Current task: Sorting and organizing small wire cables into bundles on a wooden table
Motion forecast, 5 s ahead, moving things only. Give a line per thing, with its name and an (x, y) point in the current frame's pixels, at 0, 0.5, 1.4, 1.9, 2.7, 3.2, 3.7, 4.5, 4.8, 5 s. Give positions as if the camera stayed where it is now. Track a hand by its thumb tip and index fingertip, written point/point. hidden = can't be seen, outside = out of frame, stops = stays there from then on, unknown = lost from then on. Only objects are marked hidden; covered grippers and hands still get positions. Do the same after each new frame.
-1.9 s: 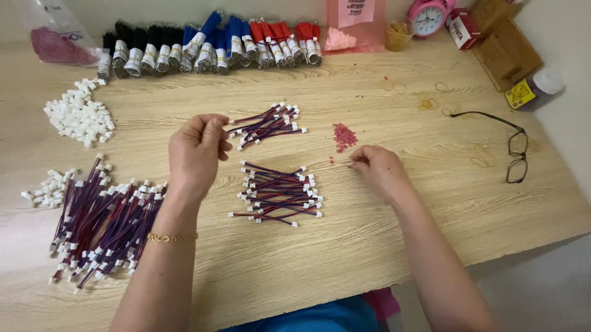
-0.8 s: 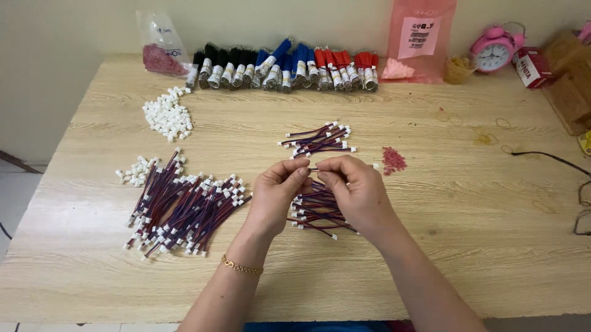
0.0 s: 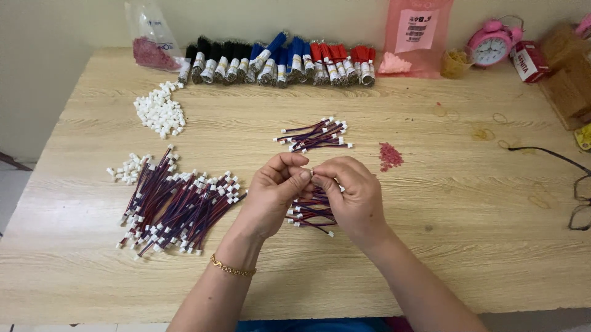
purple-red wire cable with white connectors: (332, 180) (333, 182) (314, 175) (314, 175) hidden hidden hidden hidden hidden hidden
purple-red wire cable with white connectors: (305, 127) (305, 127) (305, 127) (302, 115) (324, 144) (340, 158) (335, 171) (332, 181) (321, 174) (321, 174)
left hand: (307, 172)/(305, 162) (307, 178)/(305, 163) (276, 128)/(275, 119) (273, 121)/(273, 117) (294, 157)/(291, 149) (305, 166)/(302, 155) (311, 176)/(307, 159) (309, 181)/(309, 167) (269, 145)/(271, 134) (275, 138)/(273, 132)
right hand: (314, 173)/(313, 172) (312, 178)/(311, 177) (353, 173)/(345, 166) (379, 175)/(381, 173) (371, 162)/(366, 154) (320, 164)/(317, 163) (316, 173)/(315, 171) (313, 184)/(307, 179) (327, 176)/(319, 166) (390, 178)/(386, 170)

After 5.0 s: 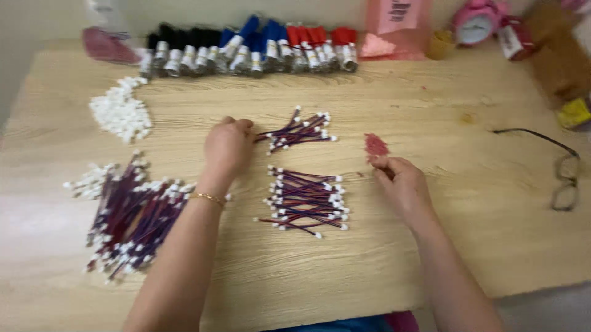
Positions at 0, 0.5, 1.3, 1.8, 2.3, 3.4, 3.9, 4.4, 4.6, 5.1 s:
purple-red wire cable with white connectors: (277, 132) (274, 122) (268, 106) (273, 125) (276, 134) (318, 170) (320, 181) (318, 181) (320, 187) (304, 176)
left hand: (253, 135)/(250, 128) (248, 122)/(248, 116) (245, 117)/(243, 112) (249, 126)/(249, 120) (254, 143)/(253, 139) (295, 177)/(285, 156) (292, 181)/(284, 162) (287, 181)/(281, 159) (295, 189)/(289, 165) (238, 145)/(234, 132)
right hand: (377, 171)/(373, 162) (358, 172)/(361, 170) (372, 165)/(374, 164) (380, 171)/(381, 167) (345, 164)/(340, 159) (299, 183)/(294, 183) (297, 183)/(293, 183) (301, 187)/(295, 180) (302, 195)/(298, 189) (316, 178)/(307, 170)

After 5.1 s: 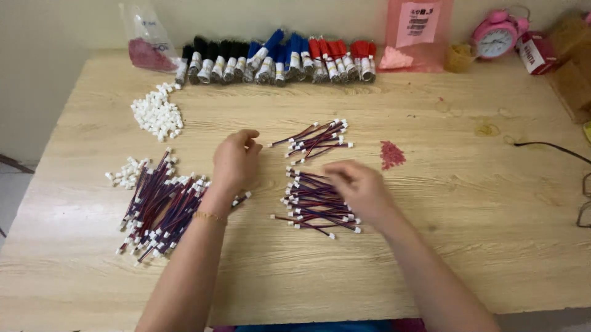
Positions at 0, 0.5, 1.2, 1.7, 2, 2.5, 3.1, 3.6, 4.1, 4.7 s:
purple-red wire cable with white connectors: (293, 136) (288, 117) (328, 157) (329, 175) (333, 181) (338, 184) (341, 183) (334, 189) hidden hidden
purple-red wire cable with white connectors: hidden hidden hidden hidden hidden (315, 134) (315, 134) (315, 134) (316, 131) (294, 110)
left hand: (259, 147)/(257, 136) (266, 134)/(262, 132) (300, 158)/(298, 155) (303, 166)/(305, 165) (306, 168)/(302, 163) (307, 172)/(302, 164) (311, 171)/(306, 159) (308, 174)/(307, 163) (291, 143)/(296, 137) (269, 130)/(270, 123)
right hand: (331, 180)/(323, 172) (384, 179)/(386, 173) (364, 171)/(369, 163) (326, 183)/(324, 175) (316, 178)/(313, 174) (314, 180)/(314, 175) (322, 177)/(314, 171) (315, 185)/(309, 178) (398, 178)/(398, 170) (393, 177)/(385, 170)

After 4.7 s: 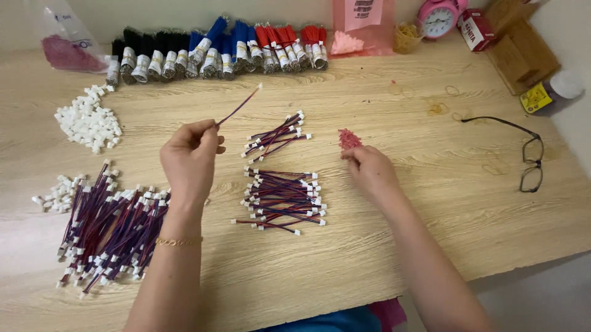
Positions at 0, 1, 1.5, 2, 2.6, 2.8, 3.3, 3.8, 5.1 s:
purple-red wire cable with white connectors: (238, 108) (256, 139) (266, 146) (270, 149) (272, 160) (275, 165) (285, 181) (287, 184) (285, 178)
left hand: (214, 131)/(214, 123) (230, 158)/(229, 149) (232, 167)/(235, 160) (243, 163)/(245, 153) (241, 168)/(246, 158) (244, 172)/(246, 160) (252, 182)/(242, 163) (255, 184)/(247, 164) (257, 176)/(254, 155)
right hand: (352, 165)/(344, 159) (334, 166)/(337, 167) (323, 162)/(328, 164) (280, 161)/(284, 151) (253, 176)/(252, 170) (256, 179)/(255, 167) (249, 195)/(247, 192) (251, 193)/(245, 189) (263, 181)/(254, 172)

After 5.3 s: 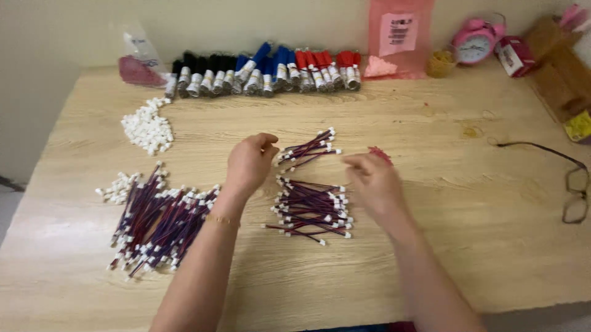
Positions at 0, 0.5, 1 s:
left hand: (277, 151)/(277, 141) (287, 151)/(285, 148) (284, 141)/(280, 140)
right hand: (347, 175)/(341, 164) (364, 174)/(366, 170) (368, 165)/(368, 170)

